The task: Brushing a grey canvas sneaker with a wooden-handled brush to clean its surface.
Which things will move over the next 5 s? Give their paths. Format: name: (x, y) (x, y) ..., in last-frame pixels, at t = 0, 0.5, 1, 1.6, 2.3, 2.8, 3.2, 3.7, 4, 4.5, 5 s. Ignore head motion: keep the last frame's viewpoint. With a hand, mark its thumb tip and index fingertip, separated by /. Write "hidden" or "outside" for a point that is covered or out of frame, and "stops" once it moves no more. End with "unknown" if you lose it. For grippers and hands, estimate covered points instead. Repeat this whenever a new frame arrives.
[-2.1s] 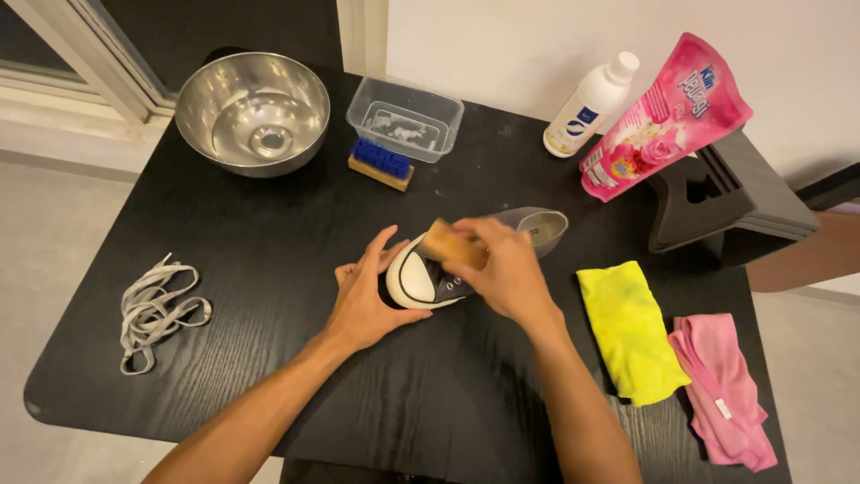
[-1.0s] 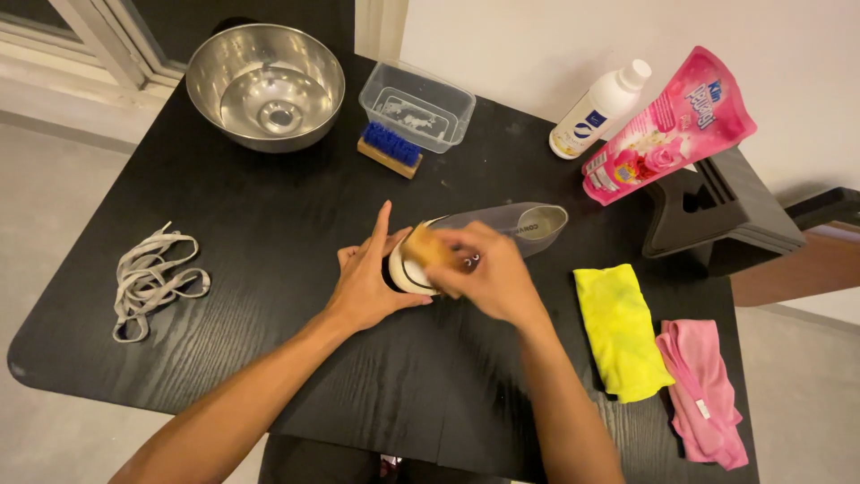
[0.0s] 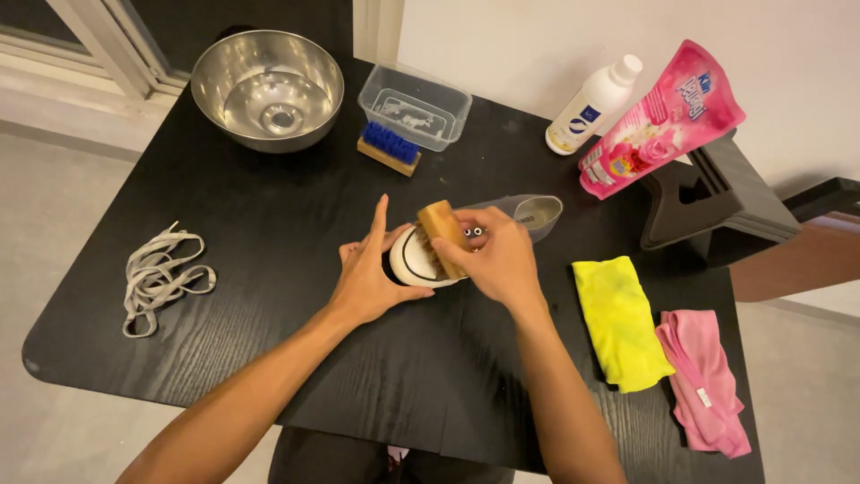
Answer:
wooden brush with brown bristles: (443, 235) (435, 244) (455, 234) (470, 234) (459, 239) (498, 233) (489, 246) (559, 238) (569, 232) (551, 237) (546, 237)
left hand: (431, 298)/(382, 197) (431, 297)/(383, 196) (432, 299)/(382, 197) (432, 297)/(387, 200) (430, 297)/(399, 226) (433, 294)/(406, 225) (433, 296)/(407, 226) (446, 291)/(423, 219) (426, 274)/(409, 219) (427, 286)/(412, 219) (430, 292)/(420, 242)
right hand: (433, 244)/(452, 217) (423, 258)/(441, 227) (441, 249)/(457, 216) (459, 251)/(478, 223) (458, 264)/(466, 229) (490, 254)/(506, 219) (487, 271)/(496, 238) (557, 263)/(573, 230) (568, 253)/(584, 217) (553, 259)/(568, 214) (527, 253)/(557, 219)

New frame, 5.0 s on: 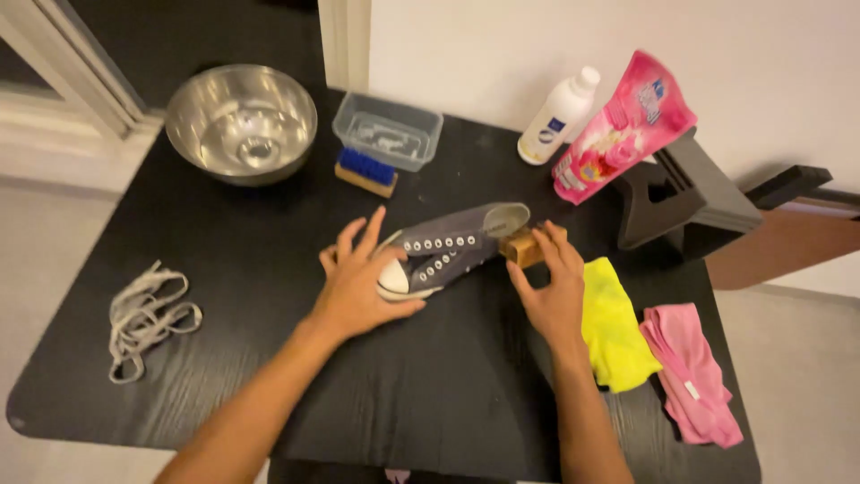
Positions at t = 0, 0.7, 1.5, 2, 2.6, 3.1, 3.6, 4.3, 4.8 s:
wooden brush with brown bristles: (524, 247) (531, 250) (505, 249) (473, 261) (468, 195) (387, 126) (389, 128) (412, 111) (452, 240)
left hand: (416, 309)/(403, 261) (421, 295)/(433, 281) (420, 312)/(397, 223) (422, 313)/(415, 244) (423, 309)/(405, 229) (422, 306)/(406, 229) (423, 304)/(407, 227) (421, 306)/(396, 221) (423, 312)/(400, 225)
right hand: (508, 264)/(533, 229) (510, 266)/(537, 235) (484, 267)/(507, 235) (453, 283)/(473, 248) (452, 214)/(471, 181) (376, 125)/(392, 114) (378, 122)/(395, 111) (394, 117)/(410, 97) (434, 258)/(446, 222)

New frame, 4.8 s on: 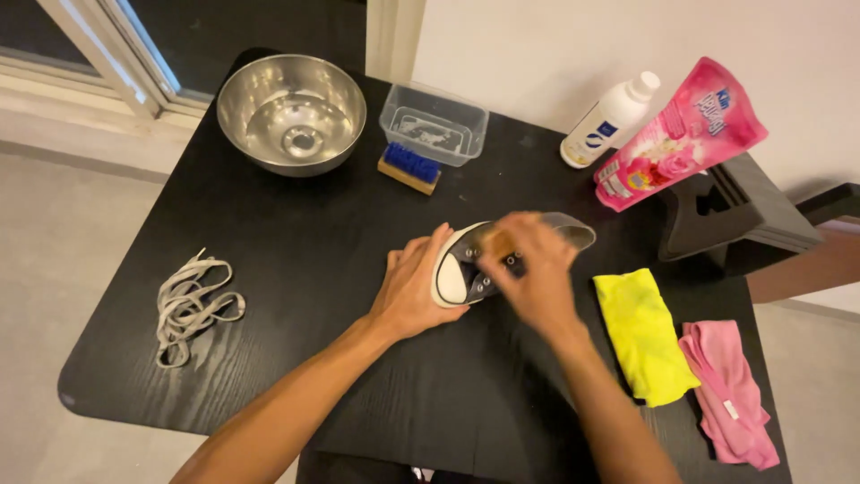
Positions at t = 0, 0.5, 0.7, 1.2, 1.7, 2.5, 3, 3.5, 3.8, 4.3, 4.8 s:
grey canvas sneaker: (494, 263) (500, 262) (511, 257) (501, 266) (500, 262) (506, 248) (497, 254) (487, 251) stops
wooden brush with brown bristles: (500, 243) (539, 234) (485, 259) (541, 248) (552, 243) (488, 266) (587, 240) (581, 235) (587, 235) (590, 235) (602, 236)
left hand: (466, 315)/(446, 225) (464, 316)/(460, 228) (463, 316)/(458, 228) (458, 317)/(458, 229) (456, 316)/(455, 227) (454, 313)/(451, 222) (444, 302)/(451, 225) (442, 306)/(445, 237) (450, 305)/(446, 262) (451, 302)/(468, 278) (473, 312)/(482, 260)
right hand: (480, 261)/(494, 224) (520, 250)/(546, 220) (463, 286)/(481, 245) (520, 262)/(540, 232) (530, 258)/(554, 231) (463, 299)/(480, 256) (566, 251)/(593, 223) (561, 249)/(590, 221) (564, 249)/(593, 220) (567, 249)/(597, 222) (574, 250)/(608, 221)

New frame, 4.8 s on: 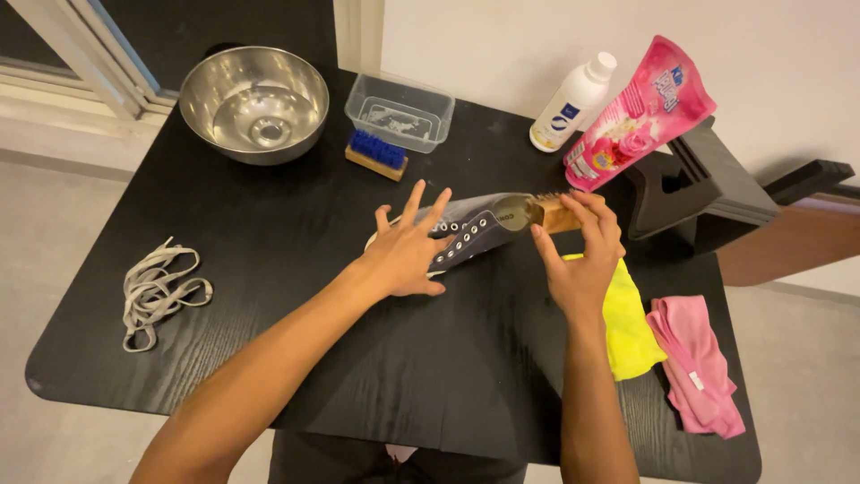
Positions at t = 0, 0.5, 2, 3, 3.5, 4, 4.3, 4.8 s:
grey canvas sneaker: (457, 230) (458, 231) (446, 234) stops
wooden brush with brown bristles: (556, 212) (555, 214) (499, 218) (475, 235) (502, 219) (508, 220) (495, 222) (486, 227)
left hand: (439, 294)/(448, 243) (446, 295)/(458, 234) (420, 289)/(386, 228) (412, 292)/(394, 215) (416, 294)/(401, 216) (412, 293)/(405, 219) (411, 293)/(398, 215) (411, 293)/(391, 215)
right hand: (531, 227)/(561, 197) (532, 227)/(561, 199) (472, 238)/(491, 210) (451, 267)/(460, 234) (470, 241)/(497, 212) (477, 237)/(504, 209) (468, 245)/(489, 215) (462, 252)/(475, 223)

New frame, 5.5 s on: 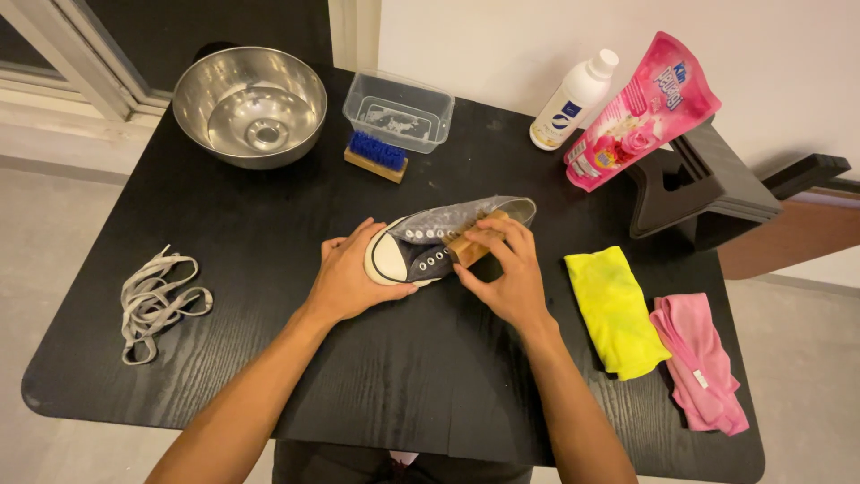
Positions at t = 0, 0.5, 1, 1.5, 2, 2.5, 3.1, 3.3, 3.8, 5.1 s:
grey canvas sneaker: (442, 238) (445, 239) (448, 242) (451, 244) (467, 235) (445, 247) (468, 237) (447, 248) stops
wooden brush with brown bristles: (476, 239) (525, 222) (519, 227) (492, 238) (444, 253) (470, 240) (451, 251) (493, 234) (468, 244) (511, 235)
left hand: (418, 296)/(387, 228) (414, 298)/(387, 223) (417, 298)/(392, 222) (422, 301)/(401, 226) (427, 303)/(413, 236) (430, 302)/(417, 237) (424, 299)/(411, 234) (419, 296)/(407, 230) (415, 304)/(421, 247) (410, 301)/(389, 224)
right hand: (455, 269)/(465, 236) (501, 241)/(525, 211) (492, 248)/(511, 217) (469, 257)/(488, 224) (423, 287)/(442, 243) (445, 262)/(471, 227) (423, 285)/(447, 244) (466, 255)/(488, 224) (442, 276)/(464, 233) (491, 255)/(510, 226)

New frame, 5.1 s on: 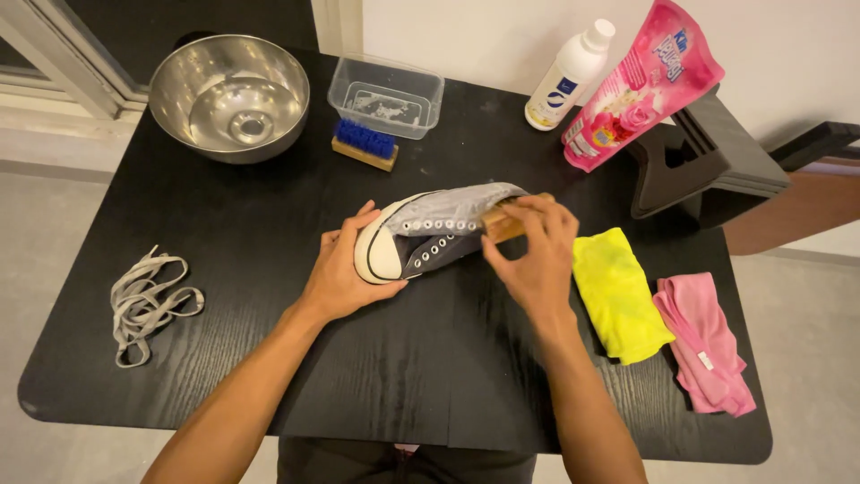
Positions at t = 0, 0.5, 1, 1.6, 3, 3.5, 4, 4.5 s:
grey canvas sneaker: (437, 230) (431, 232) (456, 218) (438, 231) (440, 233) (436, 231) (415, 237) (417, 233)
wooden brush with brown bristles: (507, 221) (496, 221) (446, 238) (465, 231) (543, 216) (551, 212) (528, 211) (528, 215)
left hand: (405, 292)/(381, 214) (399, 292)/(377, 215) (414, 297)/(398, 226) (411, 294)/(395, 224) (382, 283)/(378, 222) (383, 284)/(375, 218) (357, 282)/(348, 207) (370, 282)/(347, 195)
right hand: (487, 242)/(505, 211) (471, 241)/(489, 212) (418, 270)/(442, 230) (441, 255)/(462, 222) (552, 212)/(562, 201) (569, 203)/(570, 197) (541, 218)/(540, 200) (534, 216)/(536, 200)

